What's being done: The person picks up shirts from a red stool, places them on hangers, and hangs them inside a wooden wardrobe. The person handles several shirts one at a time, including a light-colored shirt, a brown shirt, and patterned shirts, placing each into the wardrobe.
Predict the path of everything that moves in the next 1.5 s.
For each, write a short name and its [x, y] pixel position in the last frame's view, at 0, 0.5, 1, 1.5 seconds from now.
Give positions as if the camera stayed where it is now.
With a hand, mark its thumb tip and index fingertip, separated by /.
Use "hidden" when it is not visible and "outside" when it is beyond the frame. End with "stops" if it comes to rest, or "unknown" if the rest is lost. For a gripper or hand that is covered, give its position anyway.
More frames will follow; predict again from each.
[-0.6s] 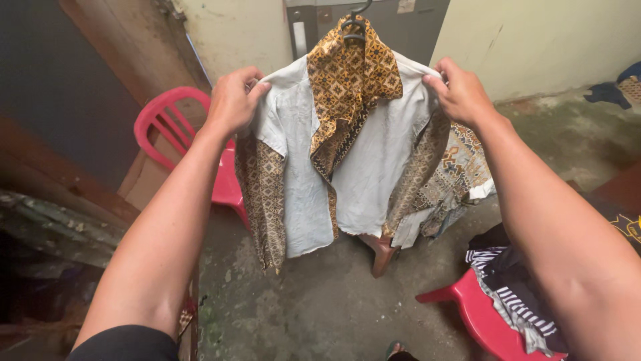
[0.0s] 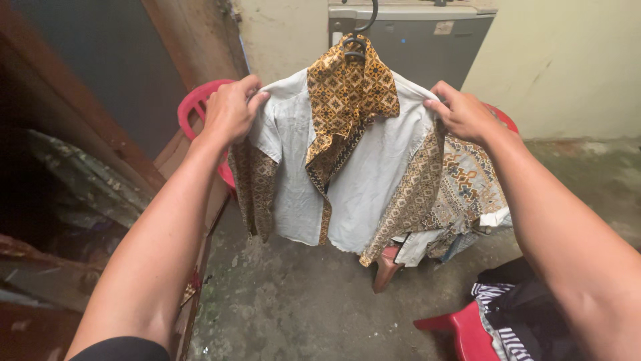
brown batik shirt with pale lining: [340, 155] [330, 165] [358, 190] [337, 182]
black plastic hanger: [355, 45] [343, 60] [357, 72] [353, 65]
left hand: [266, 95]/[257, 92] [257, 94]/[252, 88] [348, 119]/[336, 143] [336, 136]/[350, 126]
right hand: [428, 103]/[433, 103] [405, 136]/[401, 138] [382, 150]/[385, 161] [337, 159]/[342, 160]

